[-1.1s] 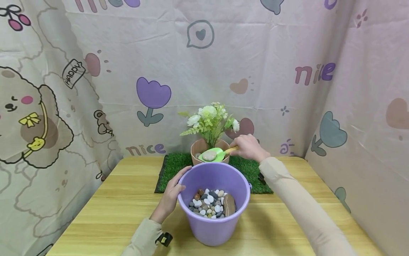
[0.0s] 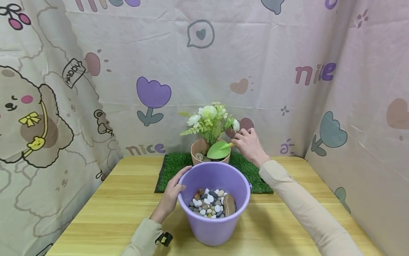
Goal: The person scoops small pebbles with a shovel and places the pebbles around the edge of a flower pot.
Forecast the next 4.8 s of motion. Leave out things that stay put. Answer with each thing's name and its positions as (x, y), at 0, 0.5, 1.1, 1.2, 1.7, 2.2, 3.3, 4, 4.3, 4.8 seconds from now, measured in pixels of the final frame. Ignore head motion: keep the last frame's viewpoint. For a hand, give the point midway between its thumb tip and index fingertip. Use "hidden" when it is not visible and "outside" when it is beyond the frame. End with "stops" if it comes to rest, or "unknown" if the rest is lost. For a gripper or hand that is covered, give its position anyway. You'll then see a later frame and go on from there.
green toy shovel with yellow handle: (222, 149) (222, 147) (226, 145) (226, 145) (227, 143) (229, 146) (227, 196) (230, 203) (229, 196) hidden
right hand: (230, 146) (233, 145) (237, 150) (238, 151) (238, 150) (238, 153) (233, 195) (227, 191) (230, 188) (223, 193)

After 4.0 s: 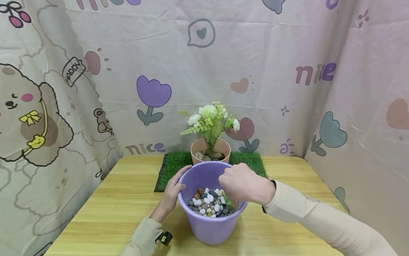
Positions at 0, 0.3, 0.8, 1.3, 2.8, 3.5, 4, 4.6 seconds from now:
green toy shovel with yellow handle: (230, 203) (229, 196) hidden hidden (227, 188) hidden hidden (226, 194)
long flat brown stone: (230, 204) (230, 204) (230, 204) (230, 204) (230, 204) (224, 196) (220, 191) (221, 188)
right hand: (227, 190) (230, 187) (224, 192) (226, 198) (236, 193) (228, 201) (228, 198) (236, 194)

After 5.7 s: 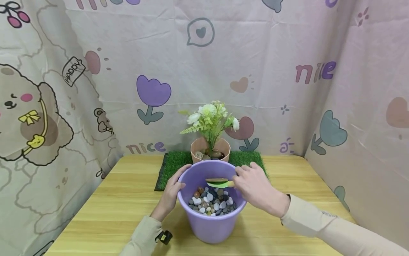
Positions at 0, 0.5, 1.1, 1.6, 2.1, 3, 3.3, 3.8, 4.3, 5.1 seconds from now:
green toy shovel with yellow handle: (223, 185) (221, 181) (219, 179) (218, 179) (216, 177) (222, 157) (224, 154) (220, 150) (223, 148) (228, 148)
long flat brown stone: (217, 180) (211, 177) (206, 173) (204, 173) (203, 170) (208, 151) (211, 151) hidden hidden (214, 155)
right hand: (233, 186) (233, 181) (234, 179) (231, 181) (231, 180) (234, 159) (234, 152) (230, 144) (235, 144) (241, 155)

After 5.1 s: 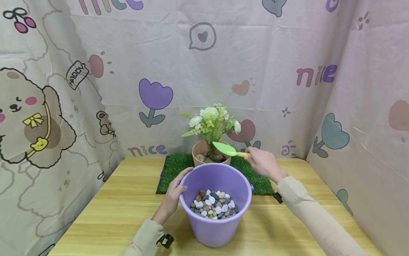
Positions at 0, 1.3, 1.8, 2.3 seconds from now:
green toy shovel with yellow handle: (229, 151) (267, 164) (275, 174) (283, 183)
right hand: (243, 158) (274, 179) unknown

